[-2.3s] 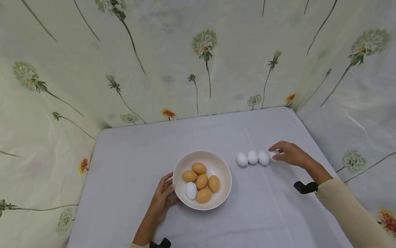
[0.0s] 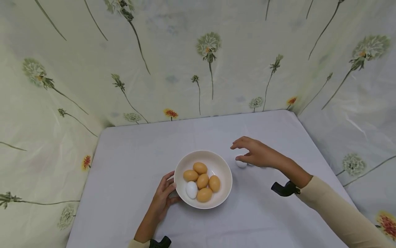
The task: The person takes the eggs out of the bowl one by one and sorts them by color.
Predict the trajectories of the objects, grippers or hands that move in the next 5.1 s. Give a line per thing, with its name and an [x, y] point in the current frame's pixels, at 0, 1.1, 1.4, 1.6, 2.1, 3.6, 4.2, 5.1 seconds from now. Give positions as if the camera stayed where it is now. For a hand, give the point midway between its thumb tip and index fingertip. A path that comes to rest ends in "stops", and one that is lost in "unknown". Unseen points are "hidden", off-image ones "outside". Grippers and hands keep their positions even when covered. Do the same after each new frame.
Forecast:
white egg: [192, 189] [192, 189] [192, 189] [192, 189] [191, 190] [199, 183] [214, 174] [267, 153]
right hand: [240, 153] [204, 175] [200, 182] [198, 186] [198, 189] [203, 183] [218, 173] [269, 151]

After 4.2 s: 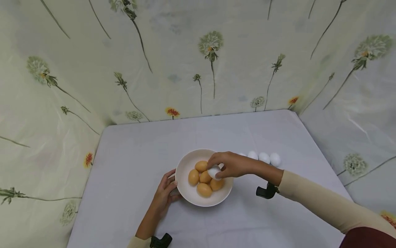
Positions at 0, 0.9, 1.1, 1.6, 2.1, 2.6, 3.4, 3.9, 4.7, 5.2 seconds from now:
white egg: [215, 172] [269, 153] [279, 153] [287, 156] [288, 158] [288, 159] [287, 161] [287, 161] [286, 165] [286, 165]
right hand: [219, 171] [270, 151] [280, 151] [287, 153] [288, 154] [288, 156] [286, 158] [286, 156] [263, 148] [240, 154]

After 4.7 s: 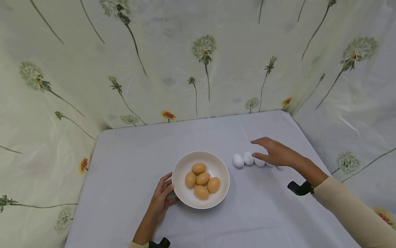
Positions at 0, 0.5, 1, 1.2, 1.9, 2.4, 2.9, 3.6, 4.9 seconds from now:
right hand: [258, 148] [235, 155] [217, 166] [211, 171] [198, 179] [198, 174] [201, 172] [200, 172] [209, 165]

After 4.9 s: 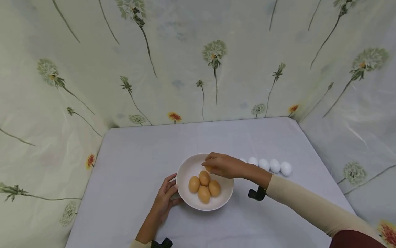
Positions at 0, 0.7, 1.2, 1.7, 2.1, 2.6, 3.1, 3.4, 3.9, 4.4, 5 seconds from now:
brown egg: [210, 167] [246, 167] [252, 185] [252, 190] [251, 190] [255, 191] stops
right hand: [214, 167] [247, 166] [254, 182] [253, 186] [252, 186] [255, 179] [242, 170] [228, 170] [215, 173] [208, 175] [205, 177]

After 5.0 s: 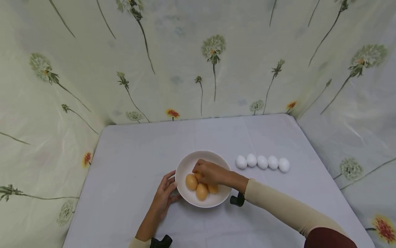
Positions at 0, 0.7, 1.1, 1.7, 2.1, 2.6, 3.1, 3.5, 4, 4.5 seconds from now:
brown egg: [200, 176] [200, 175] [202, 172] [225, 164] [250, 167] [265, 174] [266, 181] [264, 185] [264, 185] [268, 189]
right hand: [204, 174] [204, 174] [207, 172] [229, 164] [252, 167] [266, 173] [266, 179] [264, 182] [263, 183] [265, 175]

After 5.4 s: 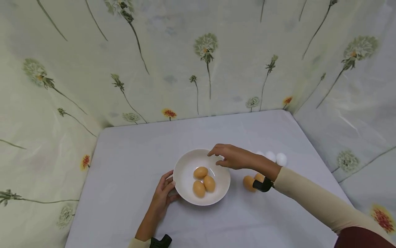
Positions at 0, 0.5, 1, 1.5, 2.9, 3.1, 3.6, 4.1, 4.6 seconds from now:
brown egg: [200, 173] [200, 173] [200, 173] [200, 174] [201, 177] [201, 175] [205, 169] [216, 166] [235, 167]
right hand: [220, 159] [207, 163] [204, 168] [202, 172] [204, 177] [204, 174] [208, 170] [218, 165] [234, 166]

